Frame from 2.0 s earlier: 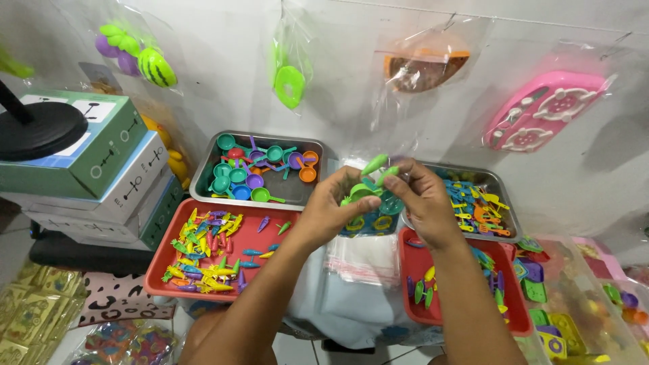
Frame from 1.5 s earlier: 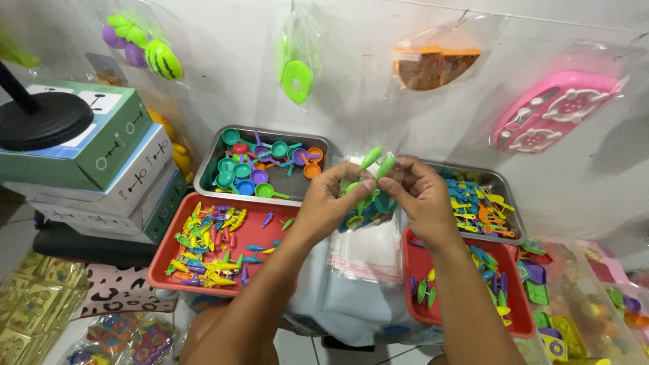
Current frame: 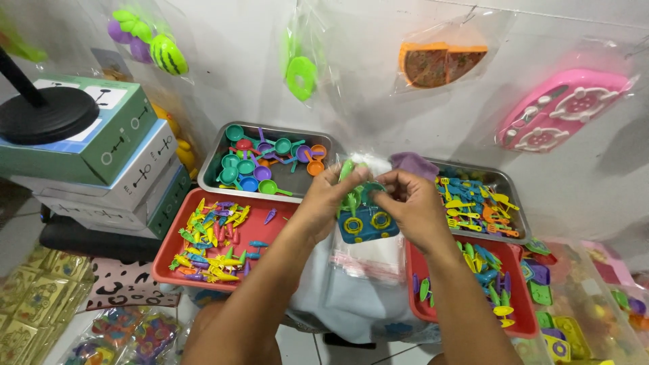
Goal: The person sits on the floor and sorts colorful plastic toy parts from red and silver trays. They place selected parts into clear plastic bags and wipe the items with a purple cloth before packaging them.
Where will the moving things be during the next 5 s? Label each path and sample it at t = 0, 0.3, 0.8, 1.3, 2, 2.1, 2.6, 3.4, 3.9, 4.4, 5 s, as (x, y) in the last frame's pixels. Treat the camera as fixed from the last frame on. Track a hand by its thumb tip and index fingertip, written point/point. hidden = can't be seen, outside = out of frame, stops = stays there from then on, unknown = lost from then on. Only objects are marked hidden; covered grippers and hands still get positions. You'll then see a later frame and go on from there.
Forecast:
clear bag with blue toy stove and green toy parts: (364, 207) (358, 202) (363, 203) (365, 203) (368, 201) (369, 201) (364, 199) (378, 203) (384, 199) (385, 203) (387, 210)
left hand: (373, 171)/(370, 173) (362, 164)/(358, 165) (374, 180)/(361, 165) (370, 186)/(359, 166) (370, 170)/(369, 167) (372, 173)/(372, 171) (374, 172)/(372, 171) (389, 197)/(388, 188) (389, 215)/(390, 170) (385, 185)/(393, 174) (369, 176)/(372, 166)
right hand: (370, 196)/(372, 183) (368, 195)/(370, 179) (370, 187)/(372, 176) (374, 192)/(375, 180) (375, 190)/(378, 181) (375, 191)/(378, 183) (373, 194)/(376, 180) (404, 169)/(402, 166) (417, 164)/(415, 160) (410, 176)/(411, 169) (415, 180)/(412, 177)

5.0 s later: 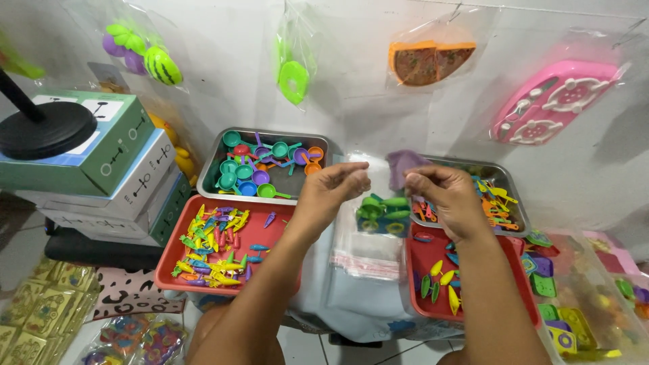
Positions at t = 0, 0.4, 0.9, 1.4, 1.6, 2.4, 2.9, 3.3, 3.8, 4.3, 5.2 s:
clear bag with blue toy stove and green toy parts: (383, 208) (372, 200) (374, 210) (381, 191) (392, 208) (383, 178) (383, 178) (391, 187) (390, 186) (373, 195) (357, 201)
left hand: (364, 175)/(367, 165) (360, 179)/(353, 152) (357, 207)/(357, 175) (358, 184)/(363, 179) (378, 187)/(371, 167) (376, 183)/(368, 155) (384, 191)/(375, 161) (387, 197)/(380, 178) (390, 199)/(380, 176) (372, 188)/(378, 161) (342, 161)/(389, 166)
right hand: (411, 177)/(408, 174) (404, 187)/(412, 165) (399, 196)/(400, 179) (406, 192)/(407, 182) (416, 180)/(418, 170) (398, 199)/(415, 145) (475, 155)/(426, 145) (396, 191)/(406, 150) (393, 195)/(405, 151) (376, 205)/(392, 150) (332, 233)/(351, 163)

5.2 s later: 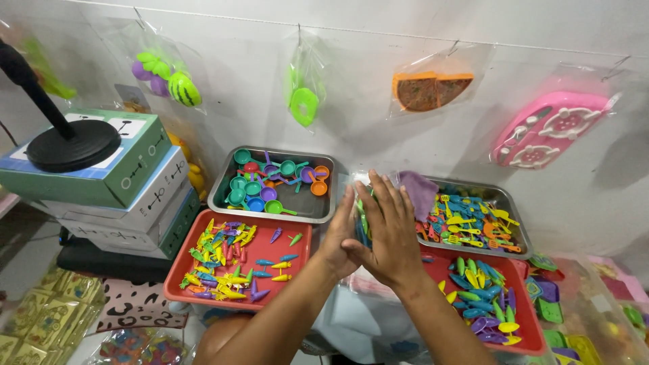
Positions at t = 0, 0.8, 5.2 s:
clear bag with blue toy stove and green toy parts: (361, 218) (366, 213) outside
left hand: (347, 180)/(392, 186) (402, 226)/(396, 186) outside
right hand: (337, 248)/(356, 182) (344, 265)/(362, 181) unknown

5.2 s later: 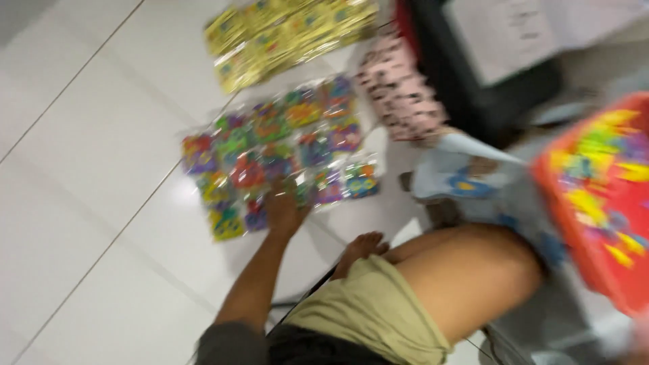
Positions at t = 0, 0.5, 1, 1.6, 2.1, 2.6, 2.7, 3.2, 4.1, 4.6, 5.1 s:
left hand: (309, 207)/(295, 178) (483, 146)/(490, 107) outside (632, 309)/outside (615, 301)/outside outside outside outside outside outside outside

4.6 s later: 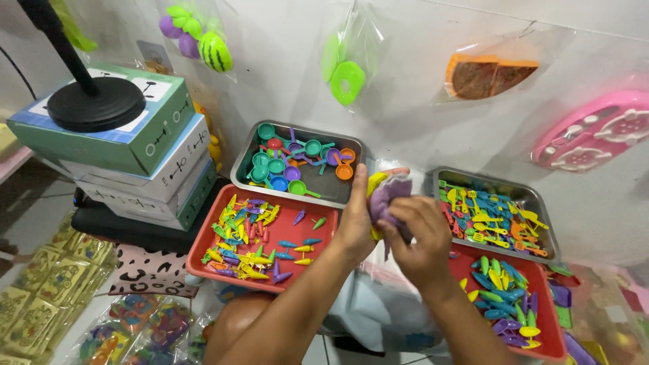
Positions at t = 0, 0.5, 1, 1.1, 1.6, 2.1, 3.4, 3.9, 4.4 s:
yellow toy stove with purple burners: (376, 203) (375, 207) (391, 201) (394, 201) (408, 201) (412, 207) (411, 212) (409, 200) hidden
purple and gray cloth: (391, 201) (395, 203) (402, 212) (403, 213) (452, 233) (457, 230) (449, 227) (442, 221) (405, 199)
left hand: (358, 169)/(406, 172) (343, 168)/(395, 170) (390, 181)/(411, 211) (398, 187)/(408, 212) (416, 217)/(416, 196) (417, 227)/(413, 204) (419, 228)/(416, 208) (409, 210)/(406, 198) (383, 193)/(400, 183)
right hand: (375, 223)/(383, 216) (384, 221)/(394, 216) (397, 210)/(420, 178) (400, 210)/(418, 182) (475, 204)/(460, 198) (427, 215)/(432, 205) (423, 214)/(429, 202) (436, 195)/(441, 187) (412, 217)/(396, 202)

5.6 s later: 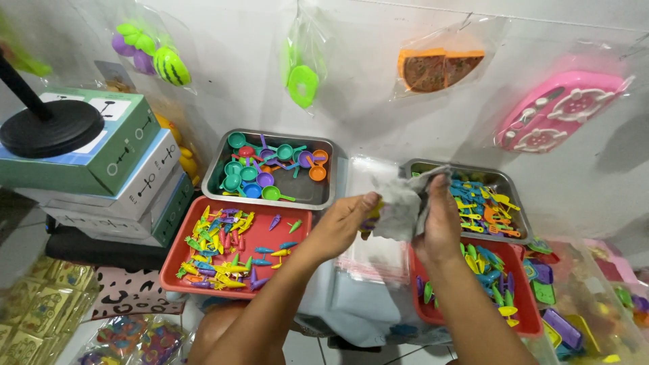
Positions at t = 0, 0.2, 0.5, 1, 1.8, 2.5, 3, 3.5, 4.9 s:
yellow toy stove with purple burners: (371, 215) (355, 223) (350, 210) (354, 220) (379, 194) (360, 198) (369, 196) (362, 191) (353, 194)
purple and gray cloth: (406, 205) (385, 201) (386, 211) (391, 220) (411, 187) (387, 203) (384, 209) (372, 217) (381, 224)
left hand: (372, 193)/(377, 221) (358, 181)/(372, 196) (373, 194)/(365, 219) (370, 201)/(377, 219) (389, 207)/(367, 168) (351, 185)/(371, 157) (358, 192)/(376, 164) (354, 185)/(375, 162) (325, 176)/(359, 157)
right hand: (442, 175)/(413, 181) (390, 199)/(394, 199) (385, 214)/(388, 212) (393, 211)/(398, 225) (392, 187)/(400, 183) (386, 206)/(387, 195) (383, 206)/(378, 197) (380, 215)/(372, 199) (386, 214)/(380, 204)

